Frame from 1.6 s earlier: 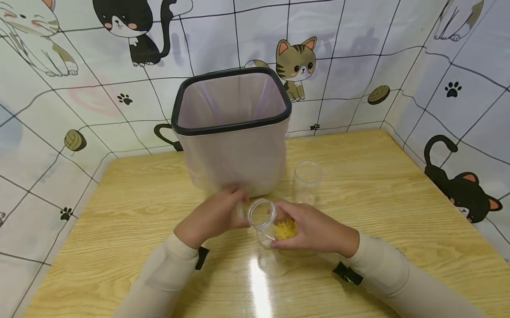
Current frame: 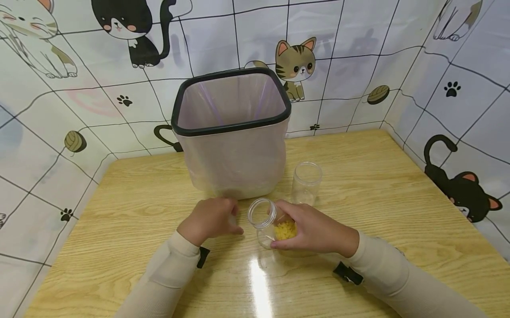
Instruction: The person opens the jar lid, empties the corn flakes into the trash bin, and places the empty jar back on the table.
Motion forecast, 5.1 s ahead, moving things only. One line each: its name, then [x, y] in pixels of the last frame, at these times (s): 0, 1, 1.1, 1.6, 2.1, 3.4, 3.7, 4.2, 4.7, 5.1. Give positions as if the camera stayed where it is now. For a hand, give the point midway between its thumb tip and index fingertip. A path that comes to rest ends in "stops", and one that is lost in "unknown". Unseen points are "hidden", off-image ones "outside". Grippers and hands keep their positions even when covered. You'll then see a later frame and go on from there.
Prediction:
clear plastic jar: [273, 223] [274, 222] [274, 222] [275, 220] [280, 207] [315, 111] [306, 88] [289, 80] [279, 81] [278, 80]
yellow corn flakes: [285, 231] [286, 230] [286, 230] [287, 228] [289, 219] [333, 130] [326, 103] [311, 89] [300, 86] [299, 82]
left hand: [240, 226] [243, 229] [244, 229] [237, 194] [199, 143] [192, 129] [193, 129] [190, 131] [196, 132] [188, 126]
right hand: [271, 231] [272, 231] [272, 231] [272, 229] [274, 213] [312, 113] [304, 91] [288, 81] [280, 82] [281, 81]

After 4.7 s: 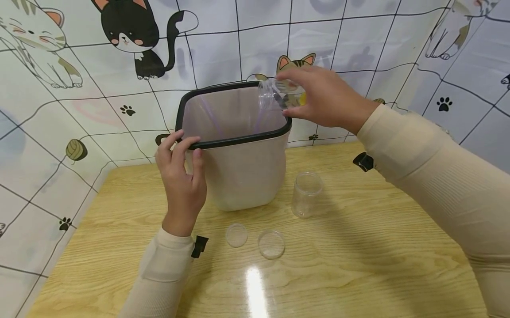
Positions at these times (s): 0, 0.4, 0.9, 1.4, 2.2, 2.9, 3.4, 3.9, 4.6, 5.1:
yellow corn flakes: [302, 100] [301, 95] [291, 100] [286, 102] [290, 101] [285, 104] [286, 103] [280, 106] stops

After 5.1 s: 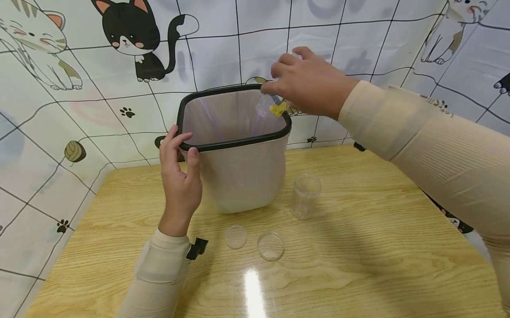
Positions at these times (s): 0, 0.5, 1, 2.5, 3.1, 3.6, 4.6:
clear plastic jar: [275, 101] [272, 101] [272, 104] [272, 107] [273, 102] [271, 99] [310, 198]
left hand: [197, 141] [198, 143] [198, 143] [197, 143] [197, 142] [197, 142] [243, 199]
right hand: [283, 97] [281, 98] [282, 95] [283, 101] [284, 96] [284, 99] [304, 200]

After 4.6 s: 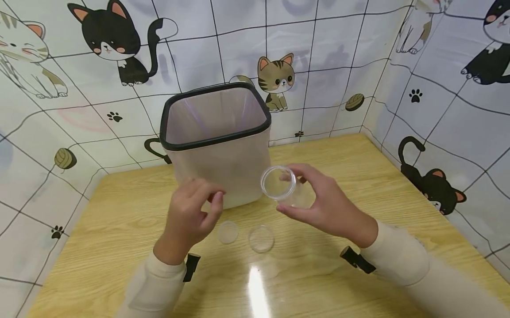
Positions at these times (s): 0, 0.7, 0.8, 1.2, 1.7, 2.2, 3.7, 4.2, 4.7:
clear plastic jar: [288, 189] [265, 247] [264, 251] [263, 252] [263, 250] [263, 247] [263, 242] [263, 245] [263, 254]
small translucent round lid: [227, 232] [227, 232] [230, 230] [233, 229] [233, 225] [243, 207] [253, 229] [254, 232] [245, 234]
left hand: [223, 193] [244, 220] [241, 224] [238, 233] [241, 226] [248, 208] [266, 233] [266, 234] [260, 236]
right hand: [283, 191] [259, 250] [258, 254] [259, 254] [258, 254] [258, 249] [257, 240] [257, 240] [255, 254]

